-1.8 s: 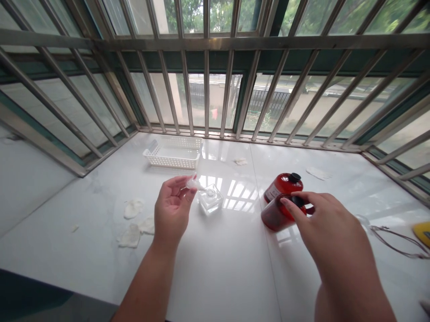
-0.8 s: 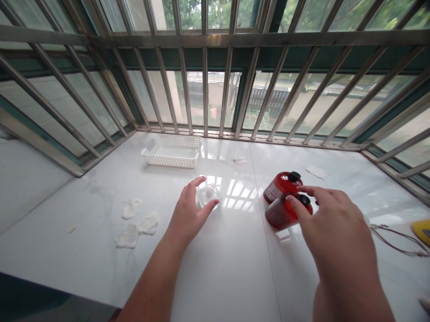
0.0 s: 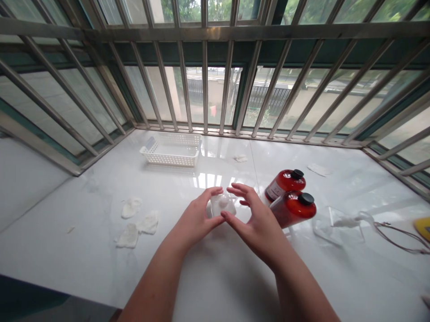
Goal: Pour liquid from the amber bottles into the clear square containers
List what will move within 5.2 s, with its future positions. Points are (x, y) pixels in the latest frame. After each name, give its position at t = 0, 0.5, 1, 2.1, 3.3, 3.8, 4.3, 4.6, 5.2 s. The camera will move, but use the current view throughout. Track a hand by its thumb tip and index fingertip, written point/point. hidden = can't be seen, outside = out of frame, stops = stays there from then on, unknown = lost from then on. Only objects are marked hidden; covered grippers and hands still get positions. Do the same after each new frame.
amber bottle with white label: (284, 183) (284, 183) (284, 183) (284, 183) (284, 183) (284, 183) (284, 183) (284, 183) (240, 186)
clear square container: (222, 207) (221, 209) (222, 209) (222, 208) (221, 211) (228, 215) (306, 253) (313, 257) (313, 257)
white pump top: (224, 202) (222, 201) (223, 200) (223, 201) (227, 205) (232, 208) (318, 245) stops
black bottle cap: (298, 174) (298, 174) (298, 174) (298, 174) (298, 174) (298, 174) (298, 174) (298, 174) (246, 171)
left hand: (224, 216)/(224, 191) (226, 217)/(219, 188) (226, 217)/(219, 188) (225, 217)/(219, 189) (229, 227)/(224, 193) (236, 236)/(232, 200) (230, 218)/(222, 193) (216, 197)/(216, 187) (225, 205)/(209, 178)
right hand: (224, 212)/(230, 186) (222, 217)/(235, 186) (220, 219)/(235, 185) (224, 215)/(238, 187) (227, 212)/(232, 198) (229, 214)/(244, 213) (312, 248)/(326, 236) (307, 182)/(322, 171) (240, 186)/(237, 170)

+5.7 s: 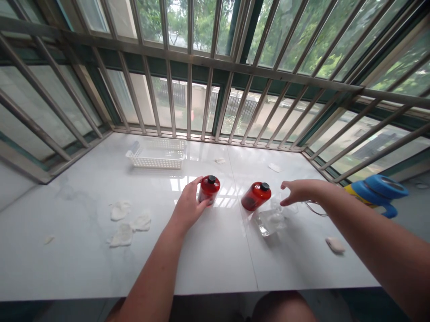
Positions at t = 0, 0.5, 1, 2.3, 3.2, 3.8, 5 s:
clear square container: (269, 222) (269, 222) (269, 222) (279, 205) (288, 196) stops
clear square container: (288, 205) (282, 177) (226, 200) (229, 206) (234, 203) (224, 205) (225, 204)
white pump top: (275, 217) (275, 217) hidden (284, 200) (295, 189) stops
white pump top: hidden (281, 171) (230, 194) (232, 201) (236, 198) (229, 197) (229, 196)
left hand: (206, 199)/(203, 178) (206, 199)/(212, 178) (212, 200)/(206, 174) (212, 201)/(208, 176) (213, 198)/(205, 178) (213, 196)/(210, 180) (210, 191)/(206, 180)
right hand: (283, 203)/(282, 191) (275, 177)/(280, 165) (234, 207)/(227, 189) (280, 205)/(282, 195) (232, 211)/(243, 190) (224, 200)/(225, 198) (223, 198)/(222, 195)

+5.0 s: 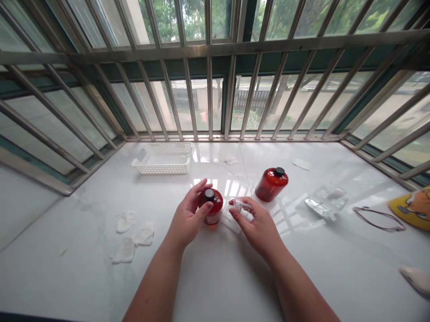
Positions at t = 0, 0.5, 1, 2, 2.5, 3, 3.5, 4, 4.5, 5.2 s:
amber bottle with white label: (211, 206) (211, 206) (210, 206) (210, 207) (194, 201) (189, 201) stops
clear square container: (236, 216) (236, 216) (236, 216) (235, 216) (228, 221) stops
white pump top: (239, 206) (239, 206) (239, 206) (238, 206) (231, 210) stops
black bottle cap: (209, 194) (209, 194) (210, 195) (170, 214) (156, 221) stops
left hand: (212, 201)/(209, 187) (211, 201)/(210, 190) (211, 200)/(205, 187) (185, 197)/(182, 183) (205, 208)/(195, 187) (241, 227)/(228, 203) (235, 222)/(226, 208) (232, 219)/(222, 208) (232, 217)/(230, 209) (232, 215)/(229, 206)
right hand: (231, 209)/(231, 205) (230, 209)/(232, 205) (230, 209)/(232, 206) (231, 209)/(233, 208) (226, 215)/(231, 203) (224, 229)/(227, 199) (224, 226)/(227, 198) stops

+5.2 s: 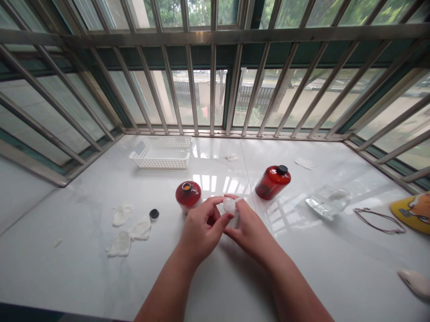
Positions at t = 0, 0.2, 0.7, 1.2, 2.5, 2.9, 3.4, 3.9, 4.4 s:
amber bottle with white label: (188, 195) (188, 195) (188, 195) (188, 195) (186, 198) (219, 240) (269, 197) (254, 197) (246, 198)
clear square container: (230, 216) (224, 214) (225, 215) (225, 215) (224, 212) (224, 212) (224, 213) (219, 210) (213, 205)
white pump top: (230, 206) (231, 214) (131, 205) (140, 222) (134, 221) stops
left hand: (232, 212)/(229, 203) (226, 219)/(227, 205) (129, 209)/(131, 202) (136, 229)/(145, 220) (203, 207)/(182, 182) (235, 313)/(224, 210) (230, 236)/(216, 193) (230, 225)/(217, 201) (227, 217)/(210, 193)
right hand: (220, 223)/(223, 200) (221, 224)/(223, 197) (220, 224)/(223, 199) (220, 223)/(223, 198) (216, 229)/(228, 193) (210, 315)/(211, 211) (247, 208)/(270, 184) (242, 205)/(257, 185) (243, 202)/(249, 183)

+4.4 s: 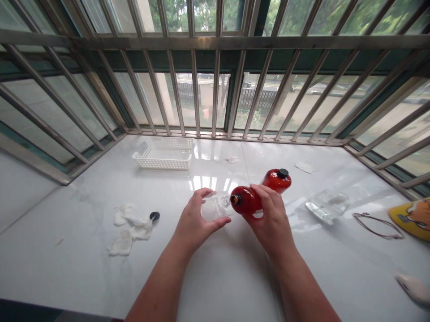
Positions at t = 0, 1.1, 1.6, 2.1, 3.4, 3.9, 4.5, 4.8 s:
right hand: (244, 204)/(250, 185) (255, 204)/(248, 186) stops

